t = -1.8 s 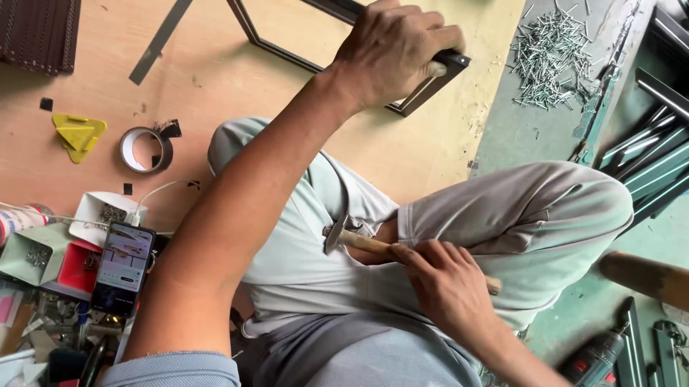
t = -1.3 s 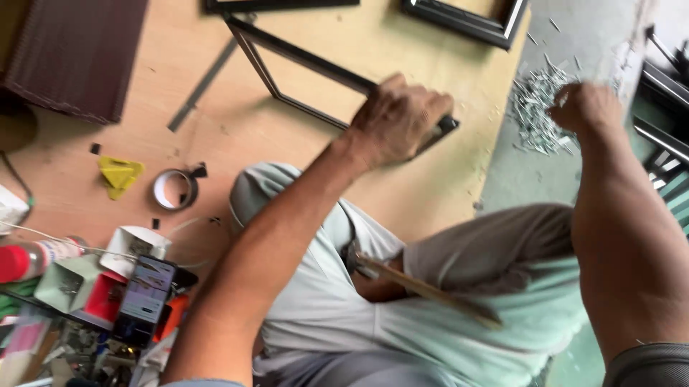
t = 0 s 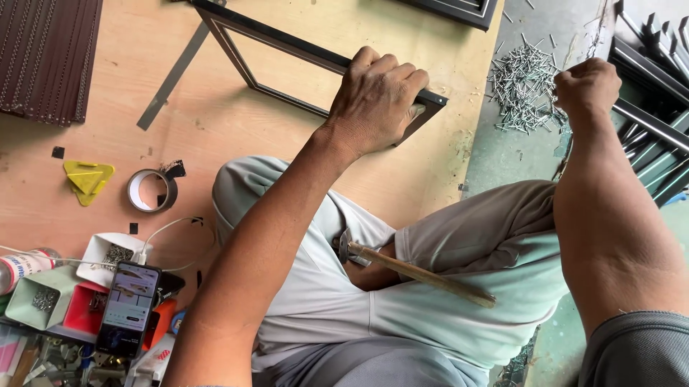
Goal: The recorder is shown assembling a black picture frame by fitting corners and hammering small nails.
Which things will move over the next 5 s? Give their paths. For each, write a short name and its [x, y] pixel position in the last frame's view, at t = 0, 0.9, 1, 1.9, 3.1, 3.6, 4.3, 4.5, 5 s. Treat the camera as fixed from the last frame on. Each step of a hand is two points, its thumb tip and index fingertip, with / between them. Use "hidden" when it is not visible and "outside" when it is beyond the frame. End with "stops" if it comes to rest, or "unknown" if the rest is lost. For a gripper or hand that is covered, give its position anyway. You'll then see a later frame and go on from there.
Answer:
wooden-handled hammer: [411, 271] [411, 271] [411, 271] [411, 271] hidden [501, 133] [548, 147] [415, 259] [404, 253]
black picture frame: [321, 70] [314, 67] [313, 68] [310, 72] [317, 76] [312, 70] [314, 87] [307, 88] [290, 74]
small steel nail: hidden [437, 83] [435, 86] hidden [433, 95] [437, 101] hidden hidden hidden
left hand: [420, 109]/[417, 87] [434, 126]/[410, 80] [433, 125]/[412, 78] [450, 115]/[396, 91] [441, 103]/[395, 97] [442, 107]/[397, 95] [437, 110]/[400, 93] [393, 124]/[365, 82] [187, 15]/outside
right hand: [566, 77]/[567, 78] [453, 83]/[455, 88] [449, 81]/[454, 90] [441, 96]/[447, 86] [552, 190]/[556, 169] [530, 174]/[519, 149] [542, 207]/[526, 176] [437, 279]/[426, 250] [456, 208]/[451, 191]

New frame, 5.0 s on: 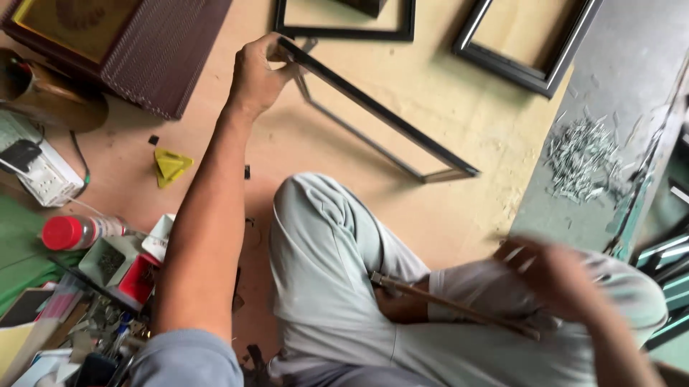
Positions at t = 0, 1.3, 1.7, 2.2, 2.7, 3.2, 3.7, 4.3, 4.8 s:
wooden-handled hammer: [450, 306] [450, 306] [450, 306] [450, 306] [450, 306] [450, 306] [450, 306] [450, 306] [461, 295]
black picture frame: [371, 118] [383, 94] [380, 96] [395, 112] [396, 114] [395, 115] [396, 112] [403, 118] [395, 111]
small steel nail: hidden hidden hidden [534, 148] [535, 124] [498, 121] [505, 120] [511, 119] [515, 117]
left hand: [304, 66]/[295, 50] [469, 112]/[456, 52] [497, 97]/[436, 93] [512, 133]/[455, 121] [515, 135]/[459, 123] [521, 138]/[459, 120] [506, 123]/[465, 116] [520, 136]/[468, 114] [521, 141]/[457, 128]
right hand: [507, 266]/[503, 248] [610, 173]/[613, 172] [635, 128]/[625, 115] [571, 118]/[578, 136] [545, 125]/[546, 122] [522, 113]/[520, 121] [530, 123]/[522, 125] [549, 168]/[568, 152] [474, 306]/[465, 286]

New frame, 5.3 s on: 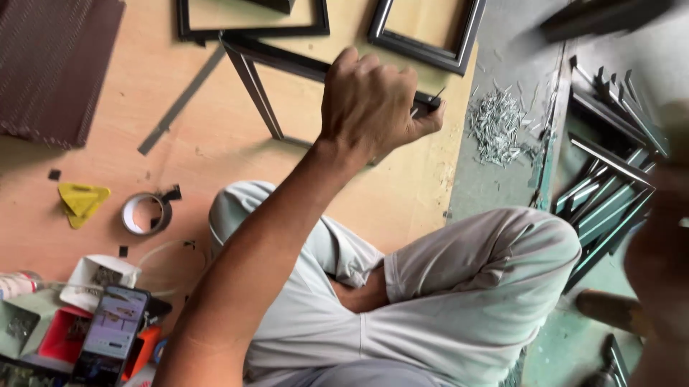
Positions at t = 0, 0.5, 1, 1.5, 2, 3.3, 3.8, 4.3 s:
wooden-handled hammer: [651, 43] [534, 128] [526, 129] [516, 188] [409, 291] stops
black picture frame: [323, 99] [322, 98] [320, 93] [329, 103] [323, 96] [308, 107] [266, 96] [300, 111]
left hand: [449, 106]/[389, 108] [451, 102]/[395, 98] [446, 86]/[392, 88] [434, 100]/[399, 68] [262, 55]/[251, 35] [214, 78]/[218, 75] [361, 78]/[354, 43] [391, 122]/[378, 104]
right hand: [587, 163]/[587, 119] [541, 164]/[543, 127] [565, 168]/[547, 130] [535, 235]/[531, 206] [458, 247]/[446, 227] unknown

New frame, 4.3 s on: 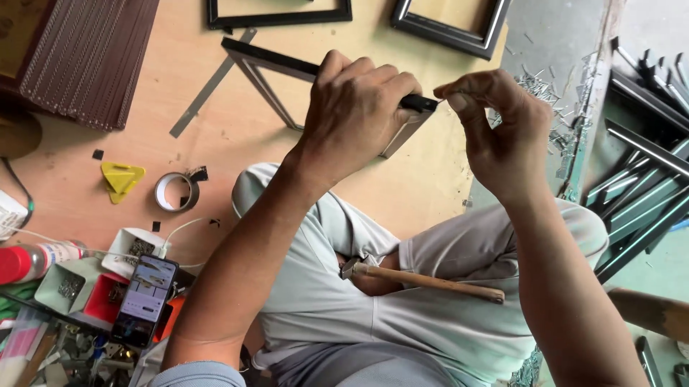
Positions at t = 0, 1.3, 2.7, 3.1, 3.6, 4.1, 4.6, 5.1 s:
wooden-handled hammer: [422, 281] [422, 281] [538, 121] [551, 122] [566, 124] [421, 295] [419, 284] [419, 284]
black picture frame: [334, 102] [351, 97] [322, 102] [325, 86] [329, 91] [420, 29] outside outside
left hand: [423, 112]/[411, 94] [445, 145]/[391, 97] [454, 103]/[392, 102] [466, 103]/[399, 90] [464, 101]/[399, 94] unknown
right hand: [453, 91]/[457, 97] [489, 137]/[497, 122] [592, 138]/[574, 109] [574, 170]/[551, 131] [562, 153]/[562, 130] [413, 298]/[405, 274] [420, 191]/[418, 174] [397, 207]/[396, 189]

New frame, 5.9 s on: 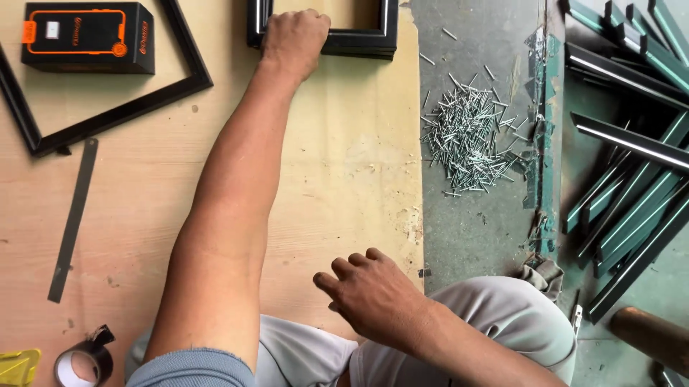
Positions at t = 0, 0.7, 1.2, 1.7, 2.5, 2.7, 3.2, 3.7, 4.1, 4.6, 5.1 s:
black picture frame: [323, 9] [349, 62] [349, 62] [349, 62] [349, 62] [349, 62] [349, 62] [349, 62] [349, 62] [349, 62] hidden
black L-shaped frame half: [637, 144] [637, 144] [659, 180] [463, 192] [218, 239] [196, 244] [142, 299] [136, 256] [133, 230] [155, 226] [155, 233]
black L-shaped frame half: hidden outside outside outside outside outside [665, 219] [390, 217] [368, 265] [335, 310] [319, 316]
left hand: [307, 42]/[314, 34] [264, 247]/[249, 211] [238, 231]/[227, 212] [409, 277]/[444, 275] [253, 272]/[192, 230] [214, 287]/[182, 259] [131, 350]/[110, 325] unknown
right hand: [332, 309]/[327, 284] [414, 211]/[403, 183] [606, 239]/[649, 234] [540, 236]/[533, 219] [648, 170]/[662, 177] outside outside [394, 199]/[396, 194] [378, 234]/[381, 215] [351, 250]/[350, 229] [342, 246]/[345, 229]

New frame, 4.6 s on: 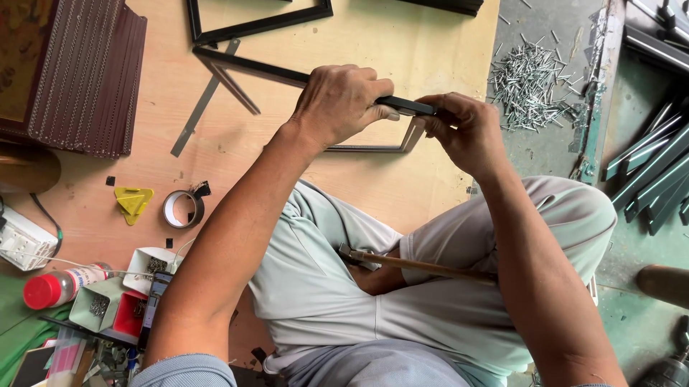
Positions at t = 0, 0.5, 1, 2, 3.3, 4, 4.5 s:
black L-shaped frame half: [280, 75] [273, 84] [269, 101] [292, 87] [293, 91] [288, 92] [284, 95]
black L-shaped frame half: [401, 145] [386, 153] [394, 147] [399, 147] [379, 149] [376, 150] [370, 152]
left hand: [396, 120]/[375, 102] [394, 116]/[373, 97] [385, 113]/[373, 98] [387, 115]/[385, 95] [403, 117]/[400, 108] stops
right hand: [416, 122]/[418, 106] [410, 115]/[413, 108] [410, 110]/[418, 112] [408, 114]/[407, 101] [427, 102]/[419, 101] [422, 105]/[418, 106] [413, 119]/[413, 109]

